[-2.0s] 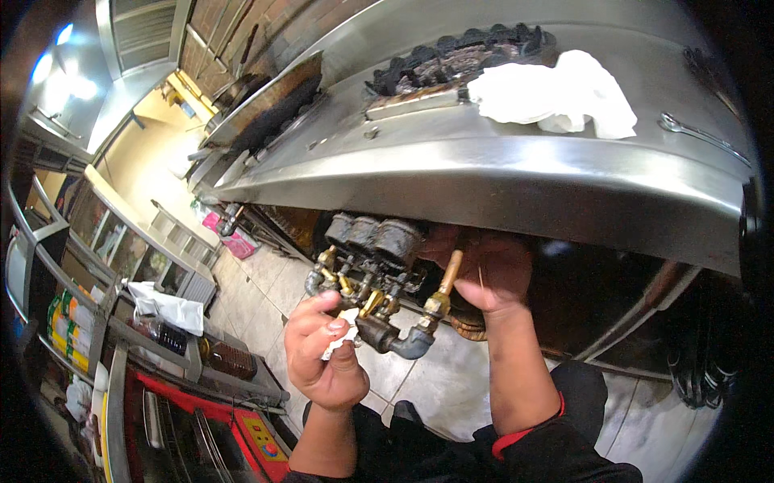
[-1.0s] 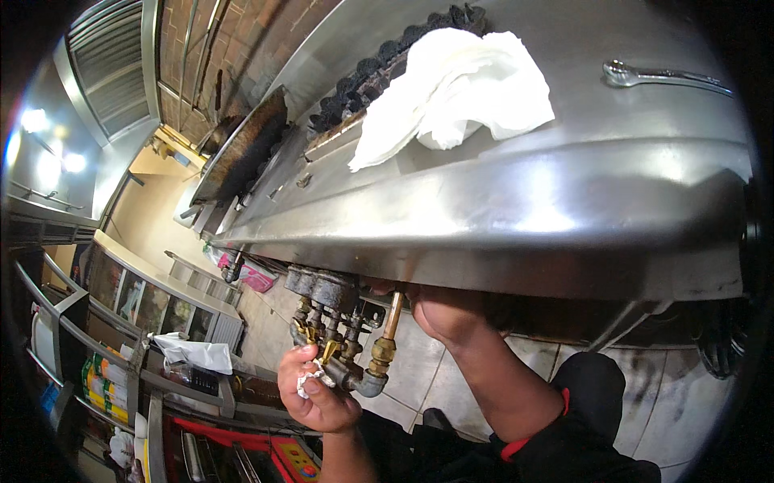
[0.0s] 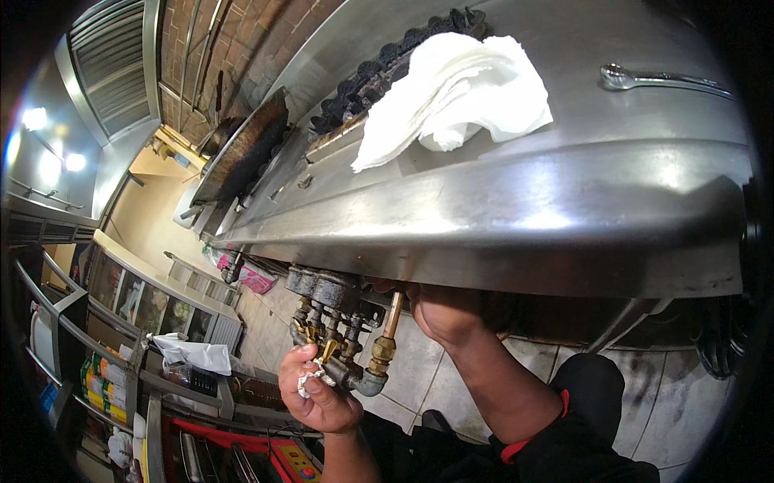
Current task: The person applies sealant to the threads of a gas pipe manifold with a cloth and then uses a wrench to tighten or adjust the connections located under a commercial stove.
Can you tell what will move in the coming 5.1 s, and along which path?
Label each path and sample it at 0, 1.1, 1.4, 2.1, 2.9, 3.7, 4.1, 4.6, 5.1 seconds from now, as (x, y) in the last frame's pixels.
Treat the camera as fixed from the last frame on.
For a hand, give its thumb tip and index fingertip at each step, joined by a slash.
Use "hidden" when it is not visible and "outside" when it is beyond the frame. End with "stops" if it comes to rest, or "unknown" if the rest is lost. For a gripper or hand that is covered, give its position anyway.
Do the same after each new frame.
small crumpled white tissue: (311, 379) (313, 379) (312, 378) (311, 379) (313, 380) (306, 375) (308, 348) (329, 349) (325, 357)
left hand: (312, 381)/(309, 365) (315, 382)/(314, 364) (315, 382)/(313, 363) (317, 381)/(313, 366) (316, 381)/(315, 368) (297, 384)/(294, 365) (299, 346)/(309, 331) (335, 352)/(339, 334) (326, 352)/(337, 350)
right hand: (411, 267)/(398, 262) (377, 290)/(364, 287) (374, 292)/(361, 290) (370, 293)/(358, 292) (370, 296)/(358, 295) (429, 256)/(426, 252) (411, 280)/(398, 282) (356, 336)/(354, 328) (342, 353)/(342, 345)

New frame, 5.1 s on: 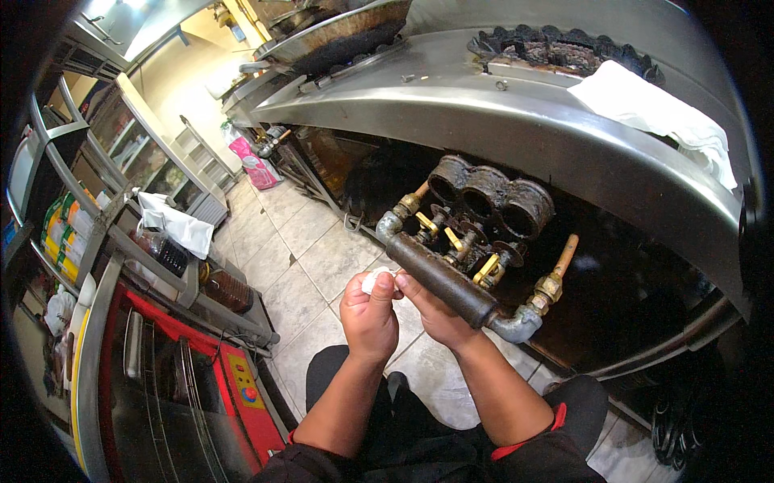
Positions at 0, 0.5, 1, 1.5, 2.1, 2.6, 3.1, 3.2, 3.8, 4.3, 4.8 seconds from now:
small crumpled white tissue: (375, 281) (362, 279) (402, 291) (419, 299) stops
left hand: (382, 276)/(389, 278) (375, 273)/(376, 277) (416, 297)/(407, 279) (436, 308)/(418, 284) (425, 306)/(410, 281) (421, 306)/(410, 279) (425, 307)/(410, 282) (423, 306)/(408, 281) (424, 305)/(410, 281) (423, 304)/(409, 282) (432, 306)/(412, 285)
right hand: (398, 284)/(395, 274) (493, 247)/(485, 248) (618, 219)/(594, 175) (600, 235)/(570, 203) (574, 235)/(547, 215) (522, 225)/(527, 218) (511, 228)/(507, 224) (516, 229)/(517, 224) (511, 233)/(512, 228) (497, 239)/(464, 222) (491, 237)/(456, 227)

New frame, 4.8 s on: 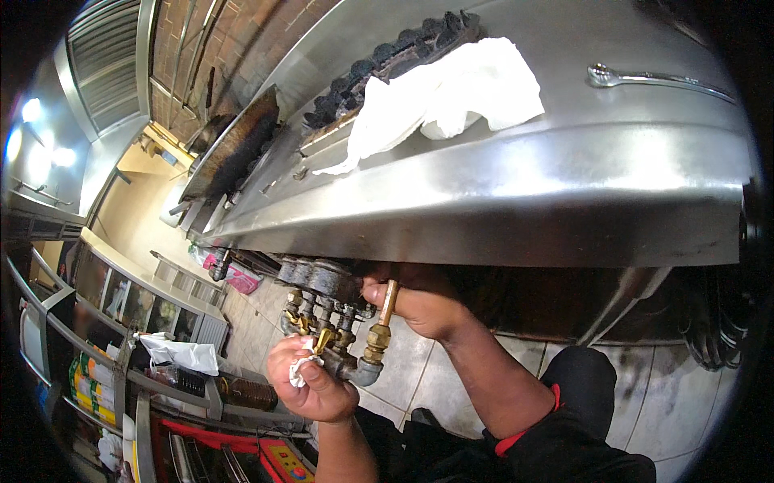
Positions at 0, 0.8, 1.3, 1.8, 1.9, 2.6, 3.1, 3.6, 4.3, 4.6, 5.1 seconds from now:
small crumpled white tissue: (301, 367) (304, 367) (303, 367) (300, 369) (303, 367) (302, 367) (285, 362) (318, 352) (300, 362) (329, 361) (334, 362)
left hand: (309, 368)/(302, 355) (312, 367)/(305, 354) (313, 367)/(304, 354) (309, 368)/(302, 356) (311, 367)/(304, 354) (312, 368)/(305, 351) (282, 364)/(285, 354) (326, 358)/(326, 340) (302, 359)/(308, 352) (339, 358)/(341, 356) (346, 360)/(348, 358)
right hand: (364, 290)/(344, 291) (359, 301)/(341, 294) (359, 291)/(351, 290) (359, 299)/(351, 293) (361, 294)/(352, 290) (372, 291)/(355, 285) (395, 292)/(396, 279) (334, 348)/(329, 344) (377, 307)/(373, 300) (380, 342)/(380, 328) (398, 343)/(398, 335)

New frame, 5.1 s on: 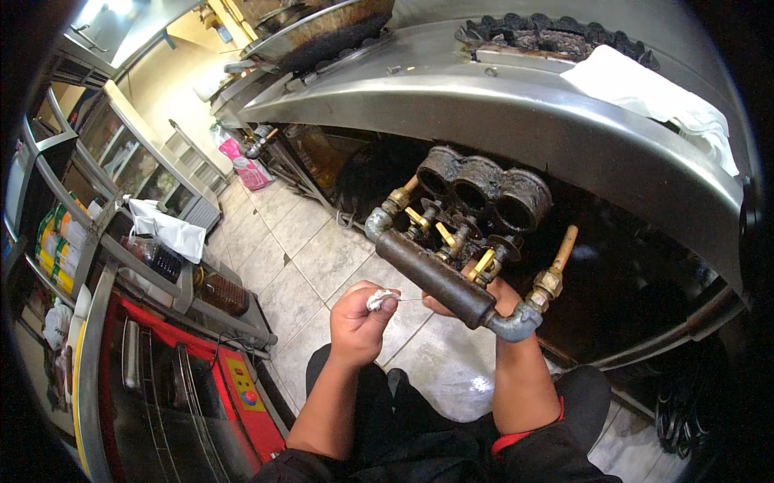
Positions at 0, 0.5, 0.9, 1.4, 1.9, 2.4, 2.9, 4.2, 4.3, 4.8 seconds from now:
small crumpled white tissue: (380, 298) (339, 310) (405, 306) (400, 312) stops
left hand: (397, 300)/(396, 298) (364, 303)/(362, 291) (438, 298)/(422, 279) (429, 307)/(406, 284) (433, 305)/(412, 285) (433, 305)/(415, 288) (432, 303)/(414, 284) stops
right hand: (440, 300)/(443, 290) (537, 214)/(543, 203) (579, 206)/(549, 181) (543, 200)/(526, 183) (512, 212)/(514, 205) (501, 217)/(502, 215) (497, 219)/(502, 211) (505, 222)/(495, 206) (501, 222)/(494, 206) (497, 217)/(497, 203)

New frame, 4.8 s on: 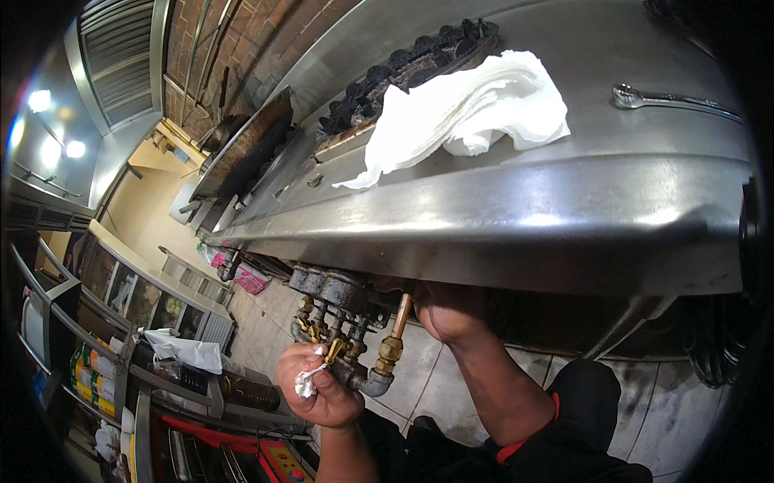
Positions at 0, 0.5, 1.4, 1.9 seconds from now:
right hand: (404, 275)/(406, 260) (418, 278)/(405, 264) (402, 282)/(398, 268) (429, 267)/(421, 258)

